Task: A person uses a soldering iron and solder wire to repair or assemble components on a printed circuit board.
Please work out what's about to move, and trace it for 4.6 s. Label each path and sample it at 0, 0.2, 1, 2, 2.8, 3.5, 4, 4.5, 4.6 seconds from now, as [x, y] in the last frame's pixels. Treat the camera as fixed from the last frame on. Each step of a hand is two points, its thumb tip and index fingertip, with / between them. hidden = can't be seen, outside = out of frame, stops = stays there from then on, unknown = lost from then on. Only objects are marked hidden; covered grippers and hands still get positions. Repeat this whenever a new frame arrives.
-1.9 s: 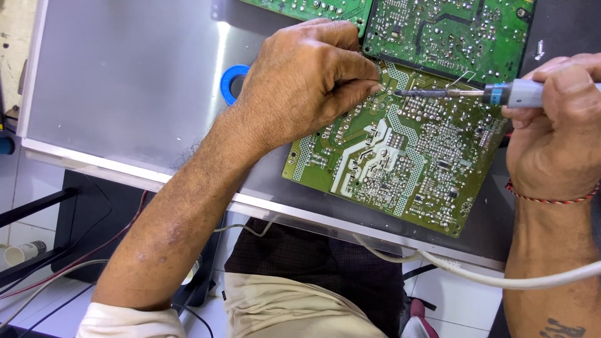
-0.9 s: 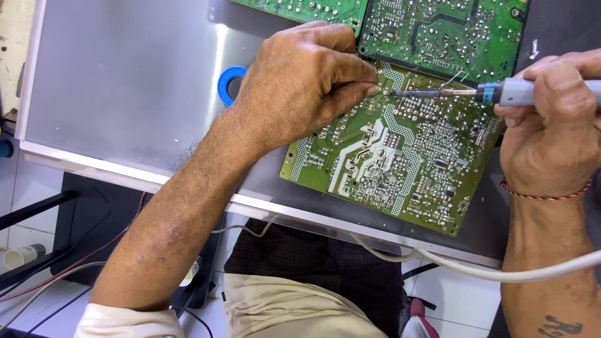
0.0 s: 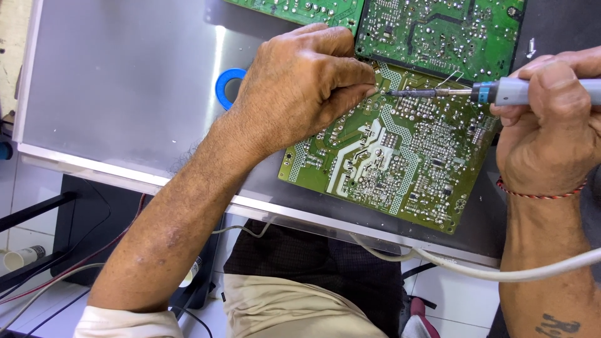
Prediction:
left hand: [375, 88]/[369, 83] [375, 87]/[368, 83] [361, 76]/[366, 87] [363, 75]/[362, 91] [362, 74]/[364, 92] [347, 77]/[351, 103] [357, 79]/[365, 92] [363, 79]/[367, 92] [364, 79]/[366, 93]

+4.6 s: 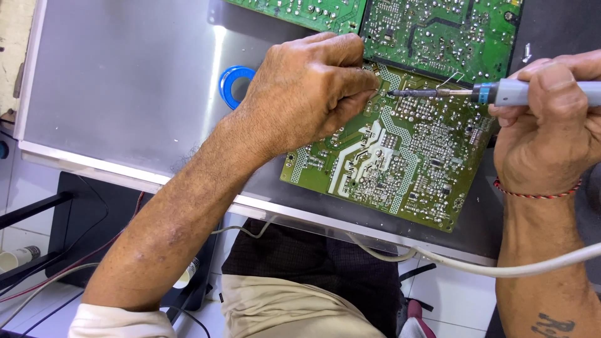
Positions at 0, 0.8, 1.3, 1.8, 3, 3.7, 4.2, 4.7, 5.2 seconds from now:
thin solder wire: [381, 90] [381, 90] [382, 89] [362, 63] [363, 88] [370, 89] [372, 92] stops
left hand: [365, 80]/[367, 93] [352, 80]/[347, 105] [351, 96]/[375, 80] [351, 54]/[343, 59] [359, 74]/[369, 57] [362, 84]/[355, 88] [361, 89]/[356, 93] stops
right hand: [551, 71]/[534, 83] [548, 68]/[538, 80] [550, 67]/[540, 82] [548, 71]/[533, 81] [539, 72]/[527, 82] stops

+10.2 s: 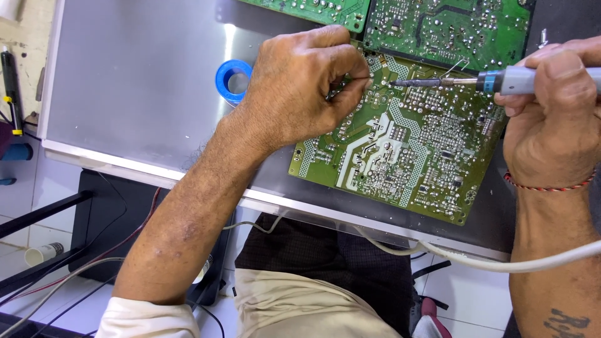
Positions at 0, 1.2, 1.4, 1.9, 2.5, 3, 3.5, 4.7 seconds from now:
thin solder wire: [375, 79] [376, 80] [377, 81] [376, 81] [377, 80] [378, 82] [378, 81] [374, 38]
left hand: [362, 76]/[358, 80] [363, 76]/[361, 81] [363, 74]/[361, 81] [364, 76]/[364, 81] [368, 75]/[363, 81] [370, 75]/[364, 81] [374, 76]/[366, 77] [360, 49]/[349, 43]

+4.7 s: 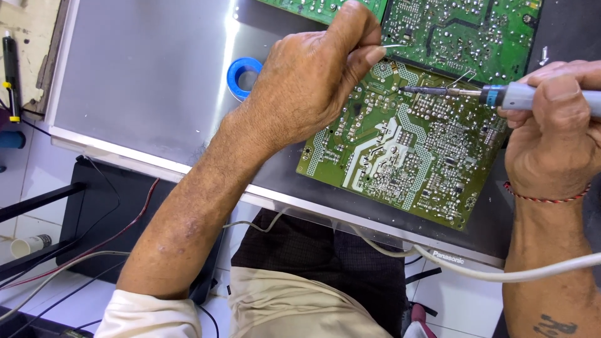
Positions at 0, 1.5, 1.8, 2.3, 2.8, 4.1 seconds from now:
thin solder wire: [393, 46] [383, 83] [384, 83] [384, 86] [385, 86] [385, 91]
left hand: [378, 55]/[367, 49] [363, 79]/[372, 86] [365, 80]/[374, 84] [359, 82]/[370, 90] [357, 83]/[363, 93] [354, 88]/[360, 100]
right hand: [556, 83]/[546, 90] [554, 74]/[538, 80] [554, 73]/[537, 83] [552, 75]/[539, 81] [552, 76]/[539, 83] [555, 78]/[546, 84]

